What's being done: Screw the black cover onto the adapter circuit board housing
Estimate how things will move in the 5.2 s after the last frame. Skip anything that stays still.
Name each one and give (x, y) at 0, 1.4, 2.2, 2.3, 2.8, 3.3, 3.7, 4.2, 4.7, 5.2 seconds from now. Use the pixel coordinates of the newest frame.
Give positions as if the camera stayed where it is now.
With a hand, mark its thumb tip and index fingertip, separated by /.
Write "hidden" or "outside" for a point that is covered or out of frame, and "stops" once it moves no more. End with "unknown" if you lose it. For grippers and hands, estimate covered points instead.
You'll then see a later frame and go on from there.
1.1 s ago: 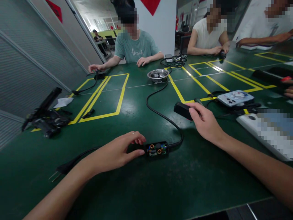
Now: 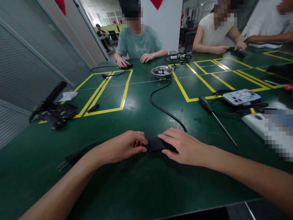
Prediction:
black adapter cover: (159, 144) (166, 144) (165, 139) stops
adapter circuit board with power cord: (158, 146) (163, 146) (162, 143) stops
green-handled screwdriver: (214, 114) (210, 101) (225, 98) (225, 98) (222, 103) (218, 106) stops
small black screw: hidden (183, 110) (183, 110) (183, 110) (173, 126) (170, 136) (172, 138) (171, 135) (171, 136) hidden
left hand: (148, 149)/(148, 150) (171, 157)/(172, 134) (164, 153)/(173, 146) (164, 153)/(173, 146) (164, 153)/(172, 145) (163, 153)/(172, 145) (163, 153)/(172, 145) (162, 153)/(171, 145) (164, 152)/(172, 144) (165, 152)/(172, 143)
right hand: (163, 152)/(157, 137) (211, 92)/(204, 98) (214, 96)/(215, 96) (213, 96)/(214, 96) (219, 97)/(216, 100) (214, 102)/(213, 105) (213, 103)/(212, 107) (211, 104)/(208, 108) (213, 103)/(211, 107) (214, 101)/(204, 106)

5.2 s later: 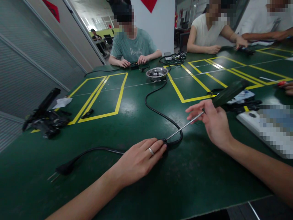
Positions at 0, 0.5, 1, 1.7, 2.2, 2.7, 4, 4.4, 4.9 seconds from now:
black adapter cover: (162, 142) (161, 143) (161, 143) (160, 146) (155, 146) stops
green-handled screwdriver: (209, 108) (204, 107) (210, 103) (232, 92) (226, 97) (186, 123) (189, 122) (192, 122) (189, 127)
small black screw: hidden hidden hidden (191, 120) (174, 128) (142, 154) (145, 154) (145, 154) hidden
left hand: (159, 156)/(167, 147) (160, 155)/(165, 145) (159, 155)/(166, 144) (162, 157)/(164, 134) (141, 142)/(146, 141) (141, 145)/(145, 151) (145, 153)/(146, 155) (146, 153)/(148, 150) (147, 149)/(149, 149)
right hand: (205, 102)/(196, 108) (206, 101)/(196, 104) (213, 95)/(207, 101) (230, 87)/(221, 94) (229, 89)/(219, 95) (187, 118)/(185, 121) (191, 117)/(188, 120) (194, 117)/(191, 118) (190, 130)/(186, 126)

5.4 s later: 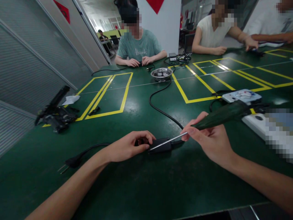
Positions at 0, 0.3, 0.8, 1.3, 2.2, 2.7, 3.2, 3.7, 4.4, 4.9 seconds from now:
black adapter cover: (160, 145) (160, 145) (160, 144) (160, 145) (161, 145) (161, 144) (162, 144) (149, 133) (109, 116) (144, 126)
black adapter bottom housing: (160, 152) (160, 152) (161, 151) (161, 152) (162, 151) (164, 151) (164, 151) (150, 139) (109, 121) (109, 121)
adapter circuit board with power cord: (160, 147) (160, 147) (160, 146) (161, 147) (161, 147) (161, 146) (161, 146) (147, 136) (109, 118) (108, 120)
green-handled screwdriver: (192, 129) (192, 121) (194, 122) (193, 121) (199, 115) (202, 119) (203, 120) (212, 116) stops
left hand: (151, 146)/(152, 146) (151, 147)/(152, 147) (151, 148)/(152, 146) (151, 148)/(152, 146) (151, 148)/(150, 148) (163, 153)/(165, 136) (166, 156)/(167, 136) (151, 140)/(153, 124) (114, 120)/(111, 114) (143, 129)/(144, 120)
right hand: (187, 130)/(191, 127) (195, 121)/(188, 115) (193, 122)/(189, 119) (197, 120)/(190, 115) (200, 108)/(195, 113) (195, 108)/(196, 101) (193, 114)/(195, 103) (195, 113)/(197, 106) (196, 113)/(198, 109) (164, 139)/(163, 116)

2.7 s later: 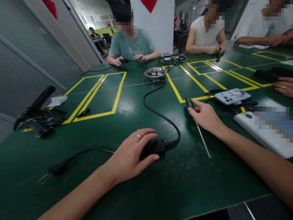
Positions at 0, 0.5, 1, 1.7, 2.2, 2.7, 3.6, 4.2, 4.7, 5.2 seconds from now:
black adapter cover: (154, 146) (156, 146) (142, 135) (99, 118) (136, 128) (170, 111) (178, 105) (181, 108) stops
black adapter bottom housing: (157, 153) (157, 152) (143, 141) (100, 123) (98, 124) (98, 124) (98, 124) (90, 126) (144, 122) (155, 149)
adapter circuit board with power cord: (154, 149) (153, 147) (139, 138) (99, 120) (96, 122) (96, 119) (83, 111) (77, 108) (94, 111) (141, 135)
green-handled screwdriver: (195, 119) (196, 120) (205, 116) stops
left hand: (157, 155)/(159, 137) (160, 158)/(160, 137) (144, 142)/(146, 125) (105, 122)/(102, 115) (135, 131)/(136, 121) (110, 120)/(103, 113) (94, 113)/(85, 110) (86, 110)/(75, 110) (102, 112)/(94, 111) (147, 141)/(142, 131)
right hand: (189, 107)/(190, 100) (187, 114)/(189, 102) (189, 113)/(191, 106) (190, 113)/(192, 108) (157, 140)/(157, 116) (172, 111)/(169, 107) (178, 105)/(176, 99) (98, 130)/(94, 123) (147, 125)/(149, 122) (166, 151)/(163, 135)

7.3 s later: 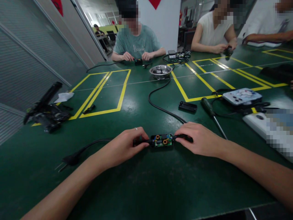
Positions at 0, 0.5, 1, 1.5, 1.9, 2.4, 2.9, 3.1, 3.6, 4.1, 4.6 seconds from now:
left hand: (149, 144)/(148, 142) (148, 143)/(147, 143) (146, 143)/(148, 144) (145, 143)/(149, 145) (144, 144)/(148, 145) (145, 145)/(150, 143) (151, 149)/(158, 142) (153, 149)/(157, 143) (154, 150)/(153, 148) (160, 151)/(161, 136) (160, 151)/(160, 135)
right hand: (178, 140)/(174, 137) (180, 140)/(176, 139) (178, 141)/(173, 140) (177, 142)/(175, 142) (177, 142)/(174, 142) (178, 142)/(174, 138) (189, 115)/(185, 111) (178, 143)/(171, 137) (175, 144)/(169, 136) (188, 116)/(183, 112) (190, 115)/(187, 110)

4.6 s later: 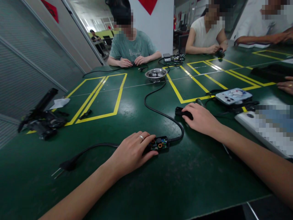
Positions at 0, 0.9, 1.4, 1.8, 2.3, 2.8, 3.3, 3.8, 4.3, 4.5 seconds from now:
black adapter cover: (184, 113) (174, 124) (154, 143) (155, 142) (162, 145) (163, 140) stops
green-handled screwdriver: (207, 116) (207, 116) (207, 116) (207, 116) (208, 116) (205, 119) (206, 101) (219, 95) stops
small black screw: hidden (176, 112) (176, 112) (176, 112) (176, 112) (176, 112) (176, 112) (176, 112) (175, 114) (170, 123)
left hand: (156, 153)/(156, 137) (143, 147)/(147, 148) (144, 148)/(146, 151) (144, 148)/(146, 149) (165, 156)/(168, 132) (161, 153)/(167, 139) (160, 152)/(168, 142) stops
right hand: (184, 116)/(182, 112) (174, 134)/(168, 119) (159, 151)/(154, 136) (158, 155)/(154, 138) (198, 103)/(204, 103) (195, 111)/(202, 107) (207, 85)/(202, 92) (214, 90)/(223, 85) (213, 91)/(222, 88) (214, 90)/(220, 88)

